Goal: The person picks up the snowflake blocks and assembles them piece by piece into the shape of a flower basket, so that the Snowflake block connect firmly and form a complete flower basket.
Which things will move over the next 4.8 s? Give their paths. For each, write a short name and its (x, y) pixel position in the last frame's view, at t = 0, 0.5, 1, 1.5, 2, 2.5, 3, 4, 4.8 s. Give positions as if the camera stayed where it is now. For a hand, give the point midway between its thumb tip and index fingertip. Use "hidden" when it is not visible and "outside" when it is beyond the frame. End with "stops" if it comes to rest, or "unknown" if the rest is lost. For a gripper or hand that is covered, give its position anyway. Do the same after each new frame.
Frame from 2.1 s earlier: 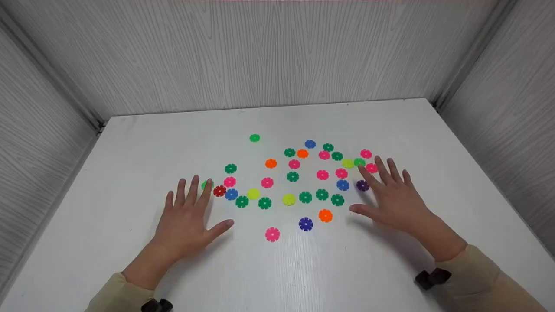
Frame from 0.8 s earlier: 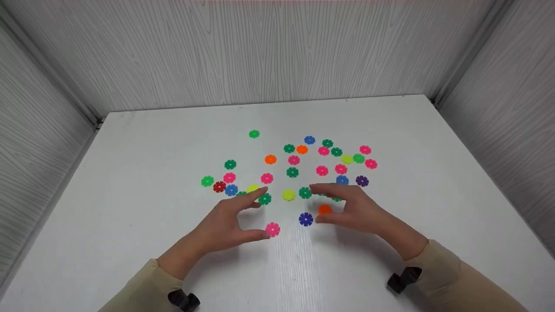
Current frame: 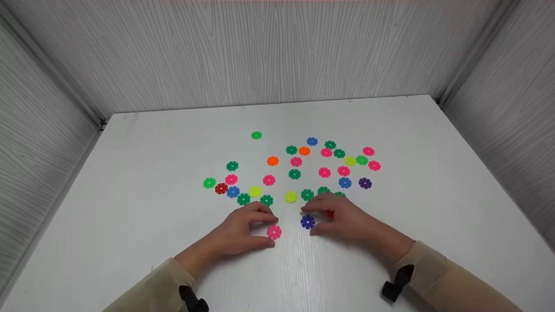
pink snowflake block: (274, 232) (274, 233) (276, 232) (290, 213) (291, 209) (290, 207) (293, 210) (293, 215) (290, 208)
dark blue snowflake block: (307, 222) (308, 224) (308, 225) (306, 207) (307, 206) (304, 204) (303, 206) (303, 209) (298, 201)
left hand: (274, 229) (274, 229) (276, 229) (288, 210) (291, 205) (289, 202) (292, 206) (295, 210) (291, 205)
right hand: (301, 218) (302, 222) (302, 221) (303, 202) (303, 201) (301, 200) (302, 202) (301, 203) (311, 194)

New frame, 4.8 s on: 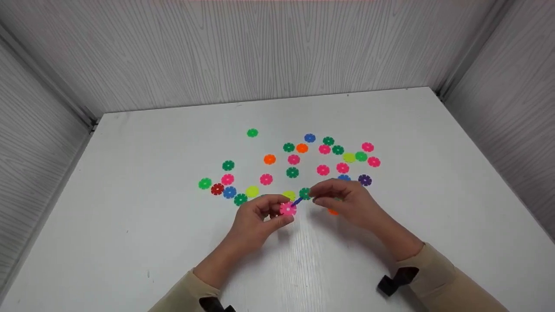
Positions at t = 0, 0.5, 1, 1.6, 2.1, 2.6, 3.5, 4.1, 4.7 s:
pink snowflake block: (288, 209) (295, 215) (292, 212) (294, 216) (295, 216) (296, 218) (293, 214) (295, 217) (297, 216)
dark blue snowflake block: (297, 202) (304, 208) stops
right hand: (309, 194) (303, 202) (304, 204) (300, 209) (302, 203) stops

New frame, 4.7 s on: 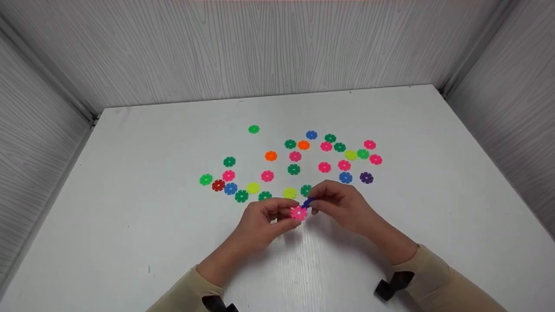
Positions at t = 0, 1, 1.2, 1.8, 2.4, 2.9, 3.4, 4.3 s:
pink snowflake block: (298, 213) (298, 214) (298, 217) (298, 215) (289, 205) (288, 202) (290, 204) (293, 209)
dark blue snowflake block: (307, 203) (306, 207) (306, 209) (307, 205) (294, 192) (291, 190) (294, 193) (297, 197)
orange snowflake block: (333, 205) (333, 205) (333, 205) (334, 206) (335, 206) (333, 203) (304, 198) (305, 203)
left hand: (298, 209) (297, 210) (299, 212) (298, 209) (288, 201) (287, 198) (290, 201) (291, 205)
right hand: (305, 198) (305, 200) (304, 203) (306, 198) (329, 197) (322, 200) (301, 194) (302, 198)

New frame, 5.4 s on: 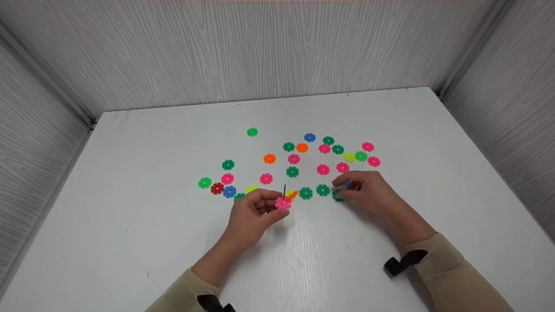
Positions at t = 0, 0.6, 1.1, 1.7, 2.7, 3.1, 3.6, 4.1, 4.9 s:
dark blue snowflake block: (284, 191) (285, 191) (287, 193) (287, 199) (279, 187) (276, 186) (276, 187) (275, 193) (276, 199)
orange snowflake block: (292, 196) (292, 196) (297, 198) (296, 200) (287, 187) (284, 186) (285, 186) (283, 189) (283, 193)
dark green snowflake block: (338, 195) (326, 196) (302, 202) (303, 206) (294, 192) stops
right hand: (331, 186) (317, 195) (297, 200) (298, 201) (305, 185) (300, 190) (299, 197) (293, 197) (294, 195)

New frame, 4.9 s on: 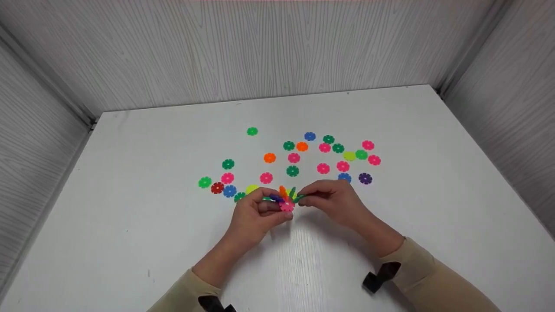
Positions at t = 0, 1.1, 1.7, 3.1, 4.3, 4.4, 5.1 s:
pink snowflake block: (287, 205) (277, 197) (278, 198) (284, 201) (289, 207) (288, 207) (282, 198)
dark blue snowflake block: (277, 198) (264, 194) (265, 196) (271, 199) (276, 206) (273, 205) (256, 205)
orange snowflake block: (283, 192) (272, 185) (273, 187) (278, 189) (282, 196) (279, 196) (273, 190)
dark green snowflake block: (292, 193) (280, 184) (282, 186) (285, 186) (286, 189) (286, 190) (281, 185)
dark green snowflake block: (299, 198) (289, 190) (290, 191) (293, 190) hidden hidden (289, 187)
dark green snowflake block: (323, 189) (323, 189) (325, 190) (297, 198) (292, 202) (292, 203) (295, 199)
left hand: (284, 201) (273, 193) (274, 194) (278, 194) (283, 201) (280, 200) (274, 192)
right hand: (295, 194) (324, 178) (321, 185) (294, 194) (290, 200) stops

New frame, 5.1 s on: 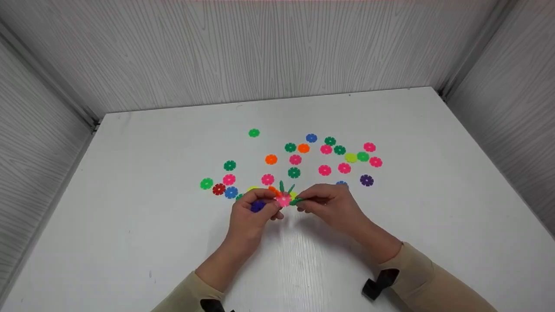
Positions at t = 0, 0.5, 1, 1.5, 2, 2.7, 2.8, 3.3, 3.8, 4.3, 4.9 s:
pink snowflake block: (284, 199) (284, 201) (286, 202) (287, 203) (290, 204) (300, 191) (299, 191) (298, 193) (294, 198) (293, 207) (294, 207)
dark blue snowflake block: (258, 206) (258, 206) (259, 208) (276, 247) (285, 269) (285, 269) (286, 269) (282, 260) (277, 200) (283, 204) (283, 205)
orange snowflake block: (274, 192) (275, 191) (277, 193) (277, 193) (281, 195) (294, 180) (293, 180) (293, 183) (288, 189) (285, 197) (287, 197)
dark green snowflake block: (282, 186) (284, 187) (285, 188) (286, 190) (288, 190) (301, 178) (301, 178) (300, 180) (296, 184) (292, 194) (294, 194)
dark green snowflake block: (290, 189) (293, 190) (295, 192) (295, 192) (297, 195) (309, 184) (309, 184) (308, 185) (304, 191) (302, 197) (303, 196)
dark green snowflake block: (297, 201) (297, 199) (299, 201) (300, 202) (302, 202) (313, 190) (312, 190) (311, 192) (307, 197) (306, 203) (307, 203)
left hand: (275, 194) (276, 195) (279, 198) (279, 198) (283, 198) (287, 249) (287, 256) (284, 257) (280, 200) (284, 203) (285, 203)
right hand: (293, 199) (294, 196) (294, 198) (293, 199) (291, 195) (303, 185) (303, 185) (302, 186) (298, 192) (293, 200) (294, 200)

